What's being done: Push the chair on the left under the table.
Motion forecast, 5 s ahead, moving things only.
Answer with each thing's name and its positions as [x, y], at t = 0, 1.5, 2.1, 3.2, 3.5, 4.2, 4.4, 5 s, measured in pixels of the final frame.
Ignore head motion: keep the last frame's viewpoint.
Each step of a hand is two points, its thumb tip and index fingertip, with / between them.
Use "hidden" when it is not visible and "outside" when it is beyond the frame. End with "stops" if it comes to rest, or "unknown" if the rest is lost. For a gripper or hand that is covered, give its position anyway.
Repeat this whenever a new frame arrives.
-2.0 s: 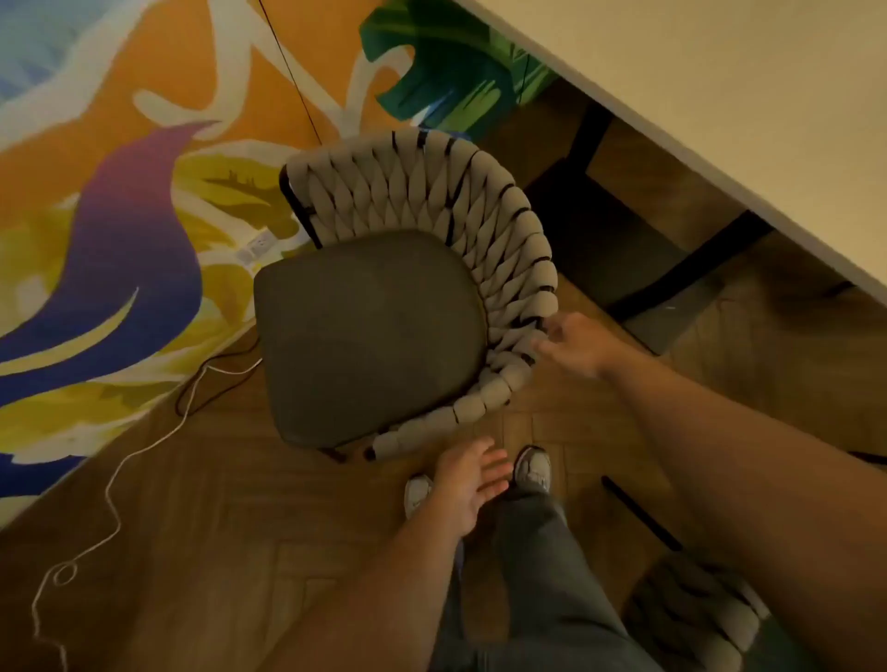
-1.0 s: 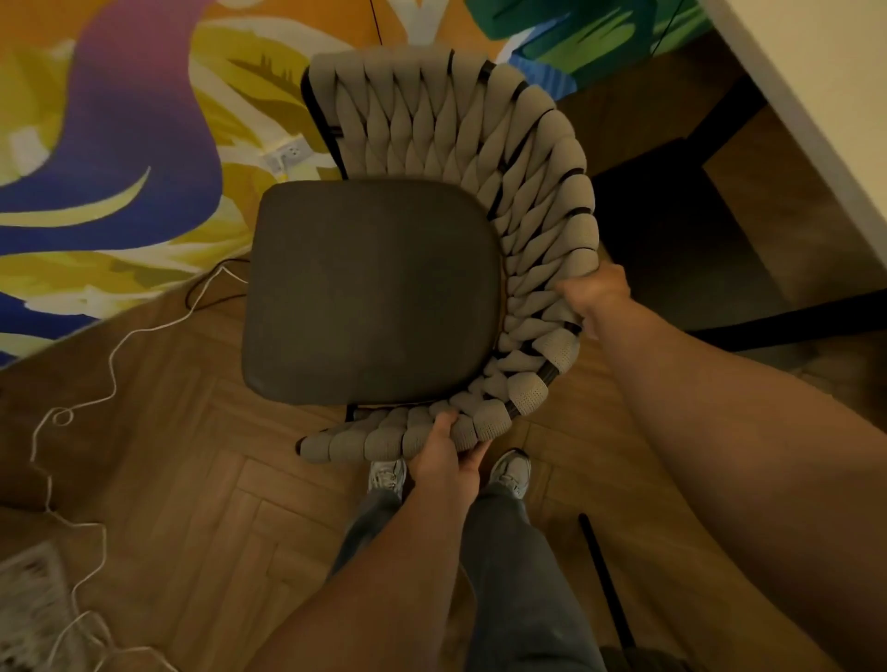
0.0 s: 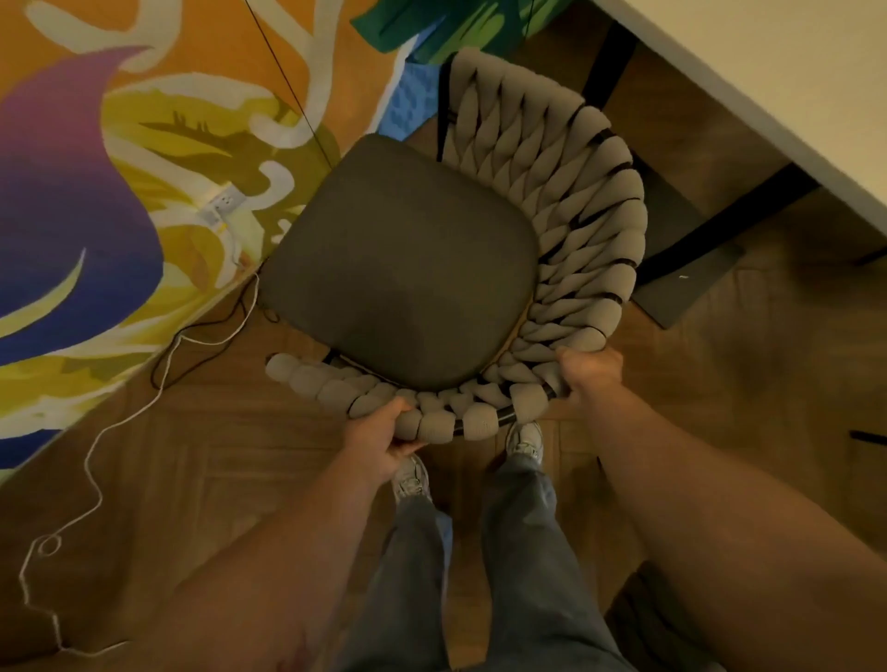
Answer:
woven chair with gray-brown seat: [441, 263] [455, 272] [430, 263] [404, 247] [389, 242] [375, 219] [372, 212] [359, 218]
left hand: [413, 403]/[404, 401] [397, 411]/[372, 397] [322, 342]/[304, 312] [301, 324]/[274, 275] [279, 297]/[266, 254] [272, 208]/[273, 159] [274, 204]/[263, 165] [258, 221]/[257, 194]
right hand: [556, 349]/[579, 346] [559, 347]/[585, 349] [488, 391]/[519, 412] [454, 373]/[475, 402] [416, 376]/[436, 402] [348, 324]/[360, 355] [364, 333]/[373, 360] [357, 347]/[380, 369]

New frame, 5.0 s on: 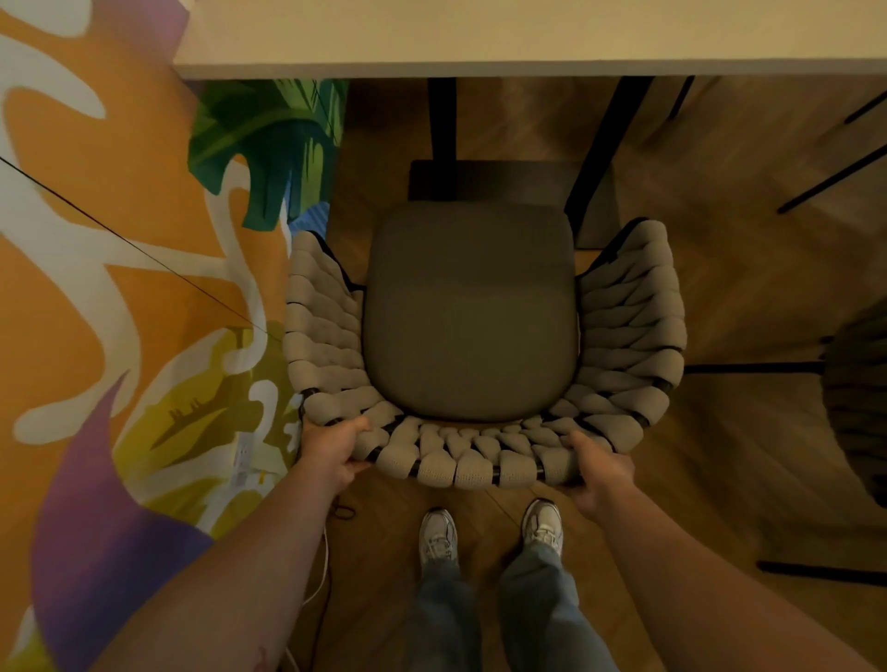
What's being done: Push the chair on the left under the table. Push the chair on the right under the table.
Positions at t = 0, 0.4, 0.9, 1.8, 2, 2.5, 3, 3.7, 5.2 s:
woven chair with gray-brown seat: [477, 339] [465, 341] [467, 340] [461, 343] [461, 344] [462, 341] [446, 313] stops
left hand: [373, 423]/[337, 405] [357, 425]/[323, 407] [372, 431]/[323, 408] [357, 426]/[331, 414] [354, 437]/[331, 425] [360, 433]/[336, 423] [356, 489]/[347, 488] [529, 578]/[537, 549] outside
right hand: [561, 438]/[581, 440] [544, 441]/[572, 441] [550, 434]/[576, 435] [538, 442]/[551, 445] [536, 444]/[546, 449] [542, 436]/[557, 444] [559, 481]/[570, 476] outside outside

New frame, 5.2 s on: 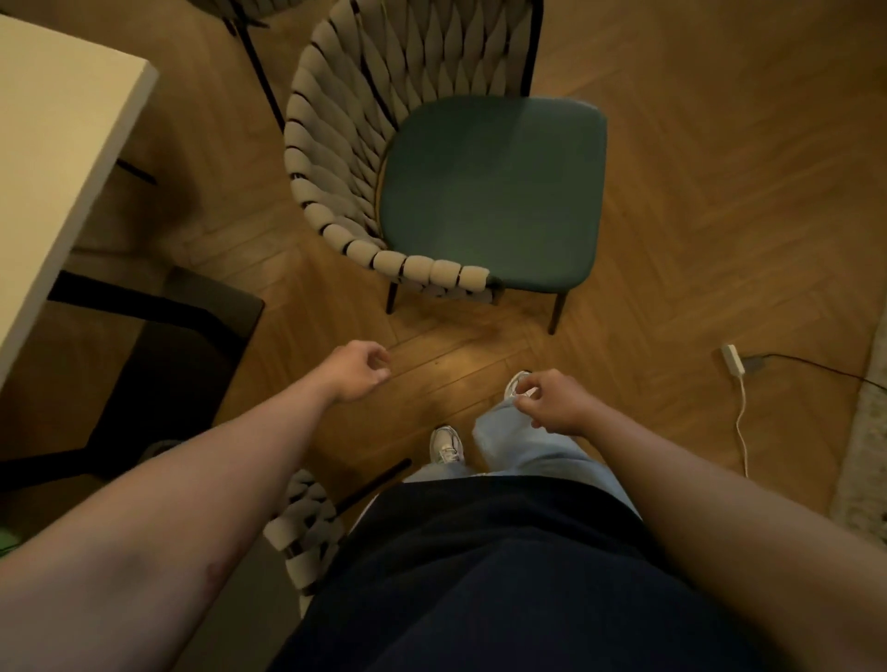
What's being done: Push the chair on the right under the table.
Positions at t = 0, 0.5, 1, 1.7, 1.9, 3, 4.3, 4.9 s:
woven chair with green seat: [464, 173] [464, 173] [461, 170] [466, 175] [465, 169] [474, 162] [454, 161] [444, 178]
left hand: [389, 371]/[392, 355] [348, 226]/[350, 212] [317, 219]/[330, 183] [327, 227]/[327, 193] [351, 243]/[341, 213] [350, 210]/[323, 212] [390, 231]/[372, 243] [459, 246]/[443, 266]
right hand: [514, 398]/[514, 391] [444, 316]/[446, 322] [368, 249]/[375, 277] [389, 255]/[399, 273] [414, 261]/[420, 274] [483, 246]/[499, 267] [498, 234]/[514, 243] [557, 193]/[570, 197]

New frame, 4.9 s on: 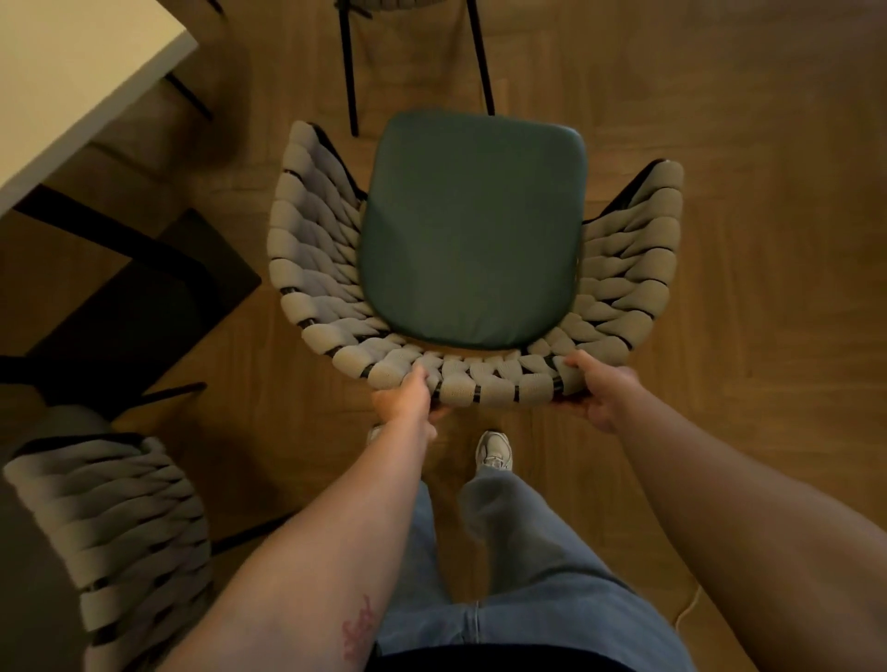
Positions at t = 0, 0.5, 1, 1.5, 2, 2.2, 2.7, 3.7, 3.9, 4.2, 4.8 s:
woven chair with green seat: [471, 254] [478, 256] [481, 251] [408, 273] [351, 313] [341, 321] [344, 317] [329, 340] [330, 340] [324, 342] [277, 344]
left hand: [429, 371]/[408, 377] [333, 323]/[322, 335] [359, 352]/[344, 342] [329, 416]/[308, 409] [303, 478]/[281, 477] [299, 489]/[282, 489] [303, 486]/[298, 485] [284, 526]/[286, 524] [283, 525]/[284, 525] [297, 543]/[283, 545] [396, 574]/[396, 543]
right hand: [562, 360]/[578, 366] [506, 364]/[528, 379] [506, 377]/[519, 380] [479, 373]/[497, 367] [433, 381]/[449, 365] [423, 385]/[436, 366] [423, 373]/[430, 364] [403, 413]/[410, 408] [401, 410]/[411, 408] [409, 426]/[422, 424] [544, 490]/[542, 482]

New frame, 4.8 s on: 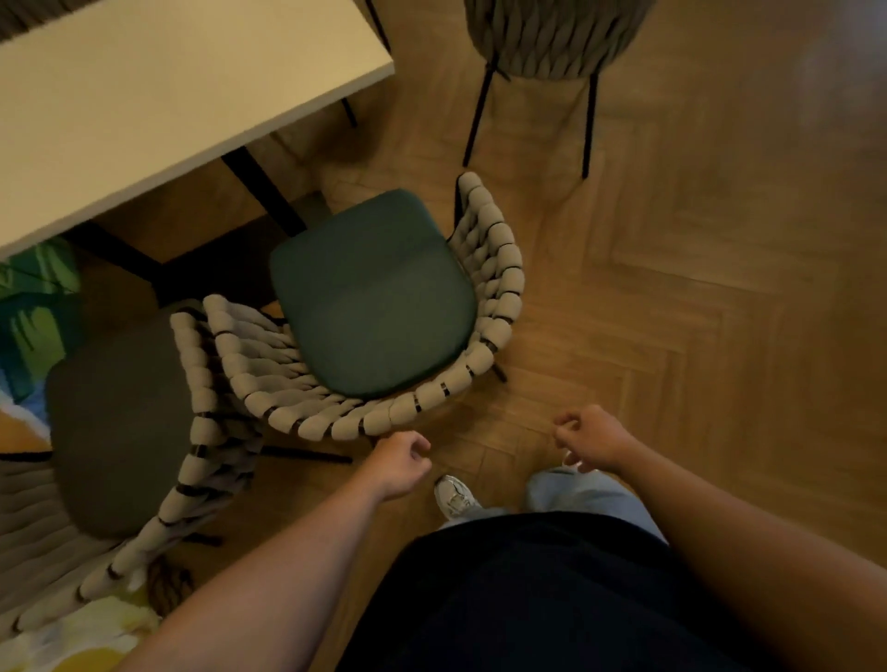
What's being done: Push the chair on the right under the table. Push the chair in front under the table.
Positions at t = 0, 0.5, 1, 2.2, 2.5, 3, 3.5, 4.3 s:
woven chair with green seat: [554, 28] [554, 28] [554, 28] [554, 28] [554, 28] [551, 24] [551, 26] [520, 42]
left hand: [428, 460]/[431, 444] [565, 356]/[563, 349] [639, 245]/[633, 246] outside/[607, 3] outside outside outside outside/[558, 15]
right hand: [556, 430]/[554, 430] [716, 392]/[712, 396] [776, 261]/[769, 272] outside outside outside outside/[598, 7] outside

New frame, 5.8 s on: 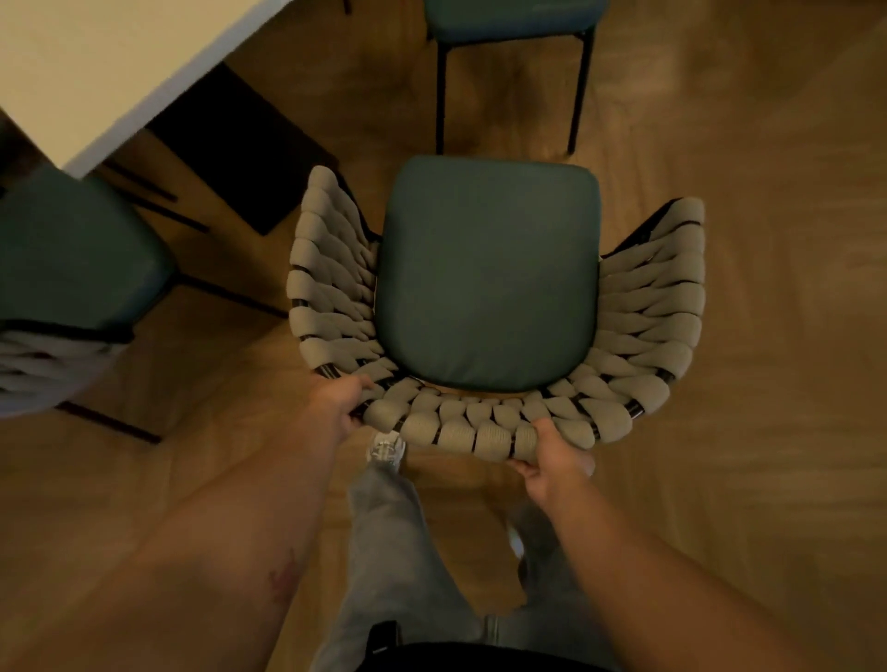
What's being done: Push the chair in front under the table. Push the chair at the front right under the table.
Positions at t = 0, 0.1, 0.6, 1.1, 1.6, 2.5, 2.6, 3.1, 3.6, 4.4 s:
woven chair with green seat: [491, 301] [492, 298] [474, 285] [476, 283] [497, 274] [470, 263] [470, 263] [473, 256] [479, 261] [479, 261]
left hand: [376, 389]/[360, 379] [389, 398]/[372, 386] [422, 404]/[399, 406] [427, 407]/[415, 411] [490, 403]/[476, 408] [470, 391]/[451, 400] [471, 391]/[456, 399] [475, 383]/[454, 393] [530, 426]/[535, 419] [747, 422]/[721, 408]
right hand: [530, 419]/[552, 429] [543, 410]/[563, 418] [572, 360]/[584, 365] [590, 348]/[592, 350] [620, 310]/[613, 311] [596, 284]/[587, 290] [596, 284]/[587, 290] [598, 275]/[587, 281] [650, 307]/[642, 302] outside

